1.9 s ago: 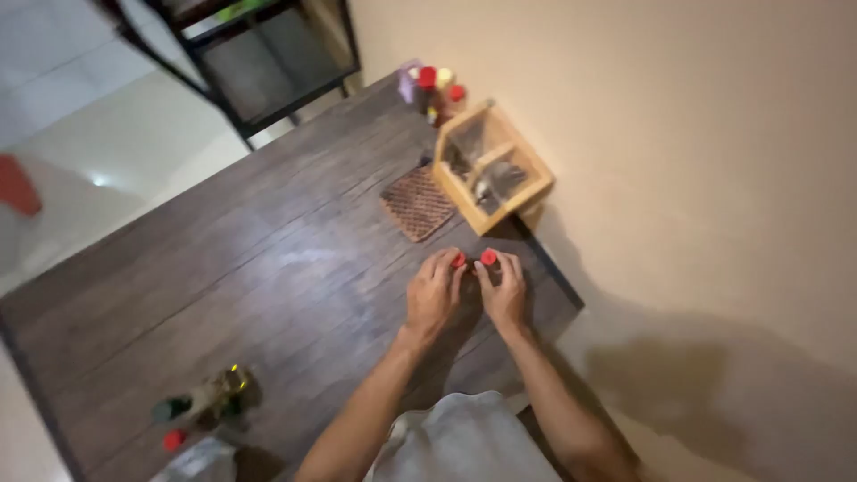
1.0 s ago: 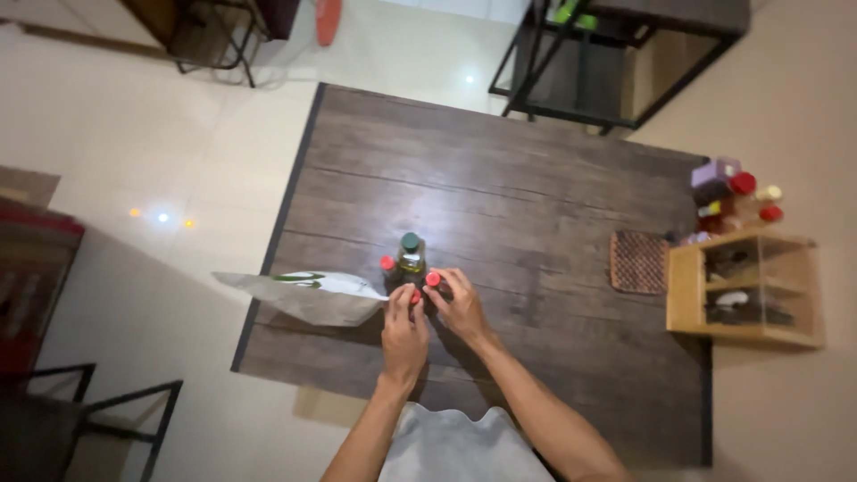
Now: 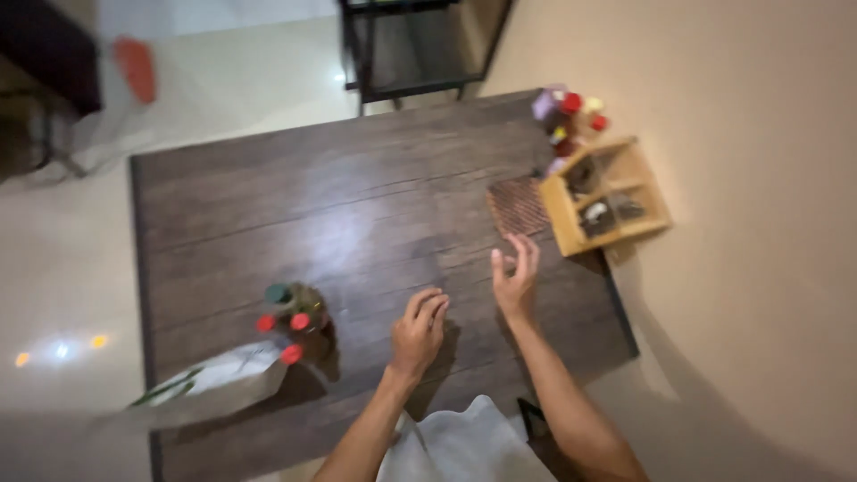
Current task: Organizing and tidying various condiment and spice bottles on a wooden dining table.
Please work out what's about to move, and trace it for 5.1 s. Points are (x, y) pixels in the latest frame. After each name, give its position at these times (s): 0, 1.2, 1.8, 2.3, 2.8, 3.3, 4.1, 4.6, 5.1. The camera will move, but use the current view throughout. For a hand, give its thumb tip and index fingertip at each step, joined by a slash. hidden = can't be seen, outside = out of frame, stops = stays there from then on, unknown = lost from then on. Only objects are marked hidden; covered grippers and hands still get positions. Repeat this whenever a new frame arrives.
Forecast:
wooden cutlery box with clear lid: (604, 197) (598, 163) (587, 169) (588, 185) (582, 197) (544, 270) (470, 386) (445, 404) (447, 371)
left hand: (445, 305)/(443, 300) (612, 232)/(611, 205) (586, 225)/(577, 199) (591, 238)/(551, 188) (581, 241)/(550, 192) (537, 320)/(493, 252) (450, 458)/(406, 396) outside/(387, 446) (482, 366)/(483, 344)
right hand: (497, 251)/(509, 235) (625, 204)/(633, 198) (615, 210)/(611, 218) (608, 248)/(582, 238) (637, 208)/(630, 195) (613, 225)/(578, 224) (518, 339)/(486, 339) (498, 360)/(469, 351) (546, 285)/(539, 264)

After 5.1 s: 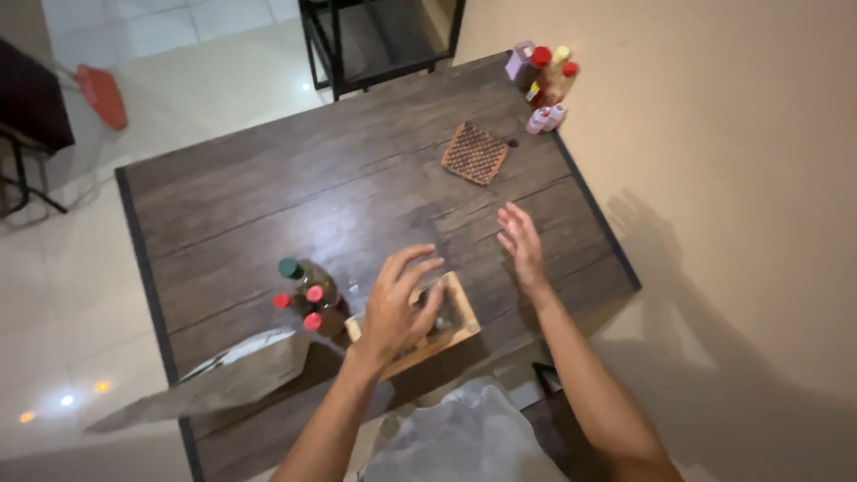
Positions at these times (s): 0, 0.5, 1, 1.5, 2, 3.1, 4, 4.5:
pair of small pink-white shakers: (545, 119) (545, 119) (537, 109) (524, 123) (520, 158) (465, 261) (486, 268) hidden
yellow-capped and red-capped spice bottle pair: (557, 78) (557, 78) (535, 66) (529, 77) (529, 86) (498, 196) hidden hidden
left hand: (440, 286)/(438, 262) (509, 131)/(505, 119) (549, 76)/(543, 50) (543, 78)/(542, 64) (540, 92)/(540, 78) (504, 206)/(508, 195) (463, 274)/(463, 263) (472, 289)/(466, 270)
right hand: (514, 222)/(508, 205) (526, 135)/(539, 115) (517, 122)/(526, 97) (513, 125)/(518, 104) (512, 162)/(515, 148) (460, 275)/(461, 265) (483, 275)/(482, 256) (478, 285)/(461, 269)

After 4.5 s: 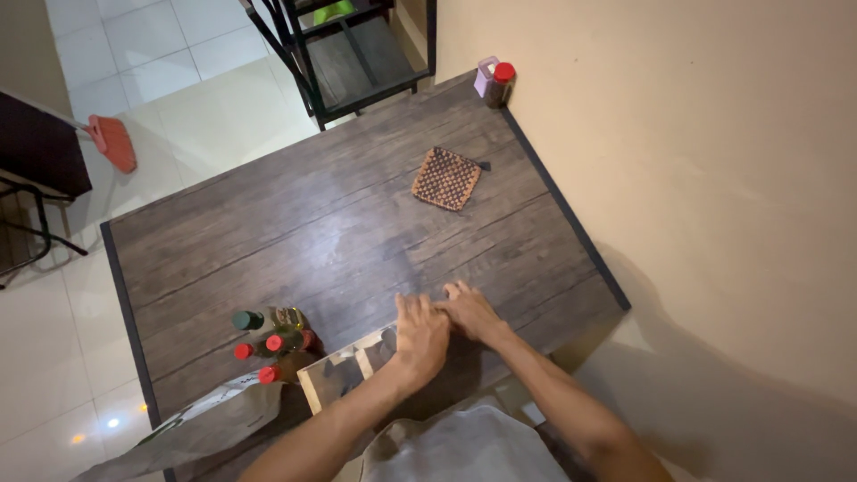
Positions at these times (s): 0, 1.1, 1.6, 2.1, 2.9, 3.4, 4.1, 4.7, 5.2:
small lilac plastic holder: (485, 76) (485, 76) (485, 76) (473, 51) (480, 95) (499, 184) (463, 267) (458, 274) (431, 288)
dark jar with wide red lid: (499, 83) (499, 83) (499, 83) (486, 63) (501, 116) (516, 200) (497, 293) (495, 310) (470, 330)
left hand: (436, 329)/(430, 309) (465, 245)/(449, 236) (474, 146)/(465, 133) (476, 83)/(469, 62) (481, 99)/(477, 83) (499, 184)/(505, 156) (460, 277)/(467, 250) (464, 273)/(462, 252) (431, 329)/(434, 321)
right hand: (450, 321)/(431, 304) (477, 240)/(475, 204) (489, 133)/(494, 96) (484, 87)/(488, 52) (494, 113)/(497, 93) (513, 192)/(517, 171) (490, 295)/(499, 271) (484, 322)/(500, 286) (459, 363)/(460, 361)

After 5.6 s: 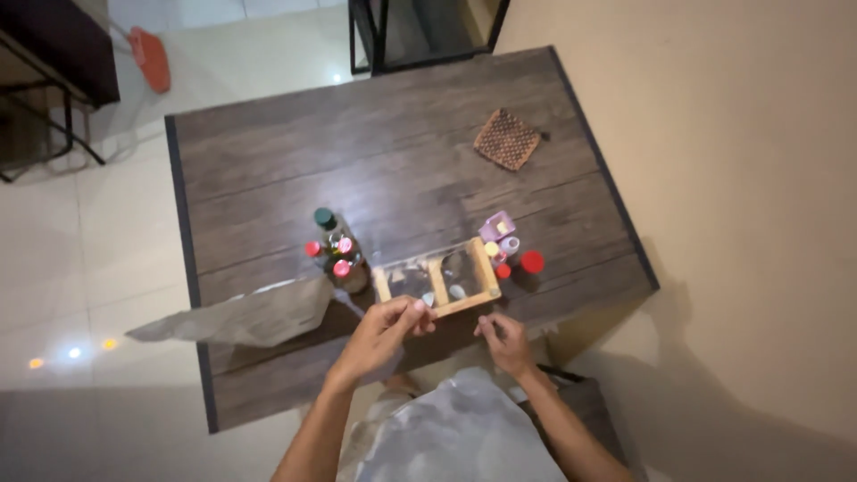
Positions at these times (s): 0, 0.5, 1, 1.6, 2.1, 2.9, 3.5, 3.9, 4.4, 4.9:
left hand: (418, 306)/(430, 322) (344, 385)/(350, 398) (246, 392)/(255, 417) (69, 421)/(91, 442) (99, 376)/(99, 367) (139, 336)/(180, 336) (158, 295)/(183, 301) (166, 292)/(189, 298) (151, 249)/(179, 257) (161, 241)/(186, 250)
right hand: (481, 319)/(480, 330) (450, 351)/(445, 350) (361, 377)/(361, 386) (228, 396)/(227, 397) (206, 403)/(207, 405) (265, 411)/(295, 412) (229, 381)/(262, 380) (221, 378)/(255, 382) (193, 369)/(228, 377) (194, 355)/(232, 372)

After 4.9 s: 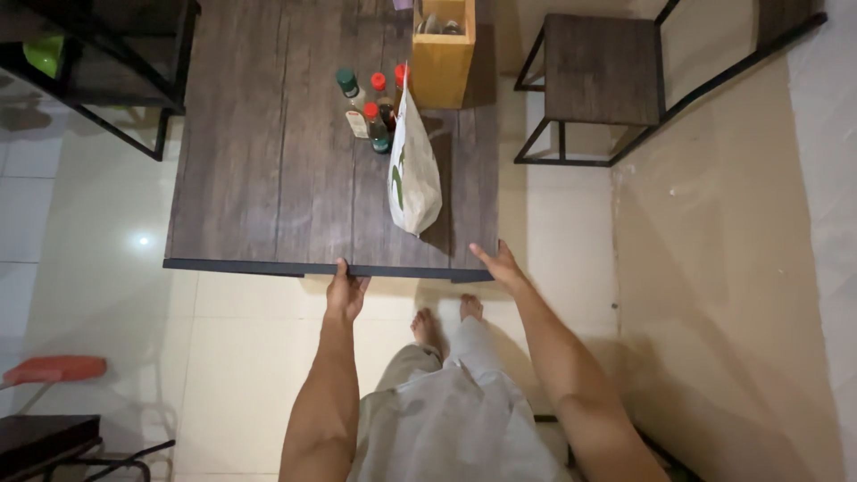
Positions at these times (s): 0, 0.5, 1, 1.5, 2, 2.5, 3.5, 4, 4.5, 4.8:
dark wooden dining table: (339, 70) (339, 70) (339, 70) (339, 70) (339, 70) (343, 83) (327, 91) (321, 88) (329, 86) (334, 90)
left hand: (339, 258)/(353, 254) (340, 261)/(355, 259) (341, 262)/(357, 261) (343, 261)/(358, 261) (342, 265)/(357, 264) (347, 270)/(362, 270) (331, 274)/(348, 279) (327, 273)/(343, 278) (338, 269)/(356, 275) (341, 270)/(358, 277)
right hand: (470, 245)/(491, 238) (470, 247)/(490, 242) (470, 248)/(490, 242) (472, 250)/(486, 243) (472, 255)/(490, 247) (476, 260)/(488, 253) (461, 259)/(479, 252) (455, 256)/(479, 249) (465, 255)/(489, 252) (467, 254)/(479, 253)

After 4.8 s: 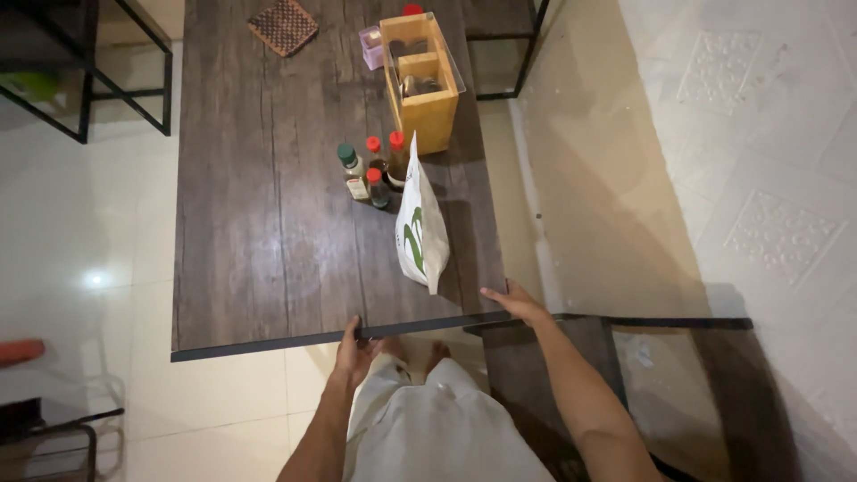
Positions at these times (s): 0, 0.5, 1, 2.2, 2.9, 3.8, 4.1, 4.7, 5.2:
dark wooden dining table: (331, 141) (329, 138) (337, 140) (330, 114) stops
left hand: (355, 317)/(372, 320) (357, 313)/(373, 319) (356, 315)/(374, 321) (211, 322)/(205, 299) (285, 328)/(282, 290) (155, 299)/(176, 295) (74, 303)/(100, 297) outside outside
right hand: (481, 289)/(488, 282) (483, 287)/(494, 277) (486, 284)/(498, 276) (268, 325)/(265, 300) (476, 310)/(484, 304) (244, 299)/(236, 281) (172, 288)/(173, 267) (101, 258)/(103, 235) (78, 184)/(87, 163)

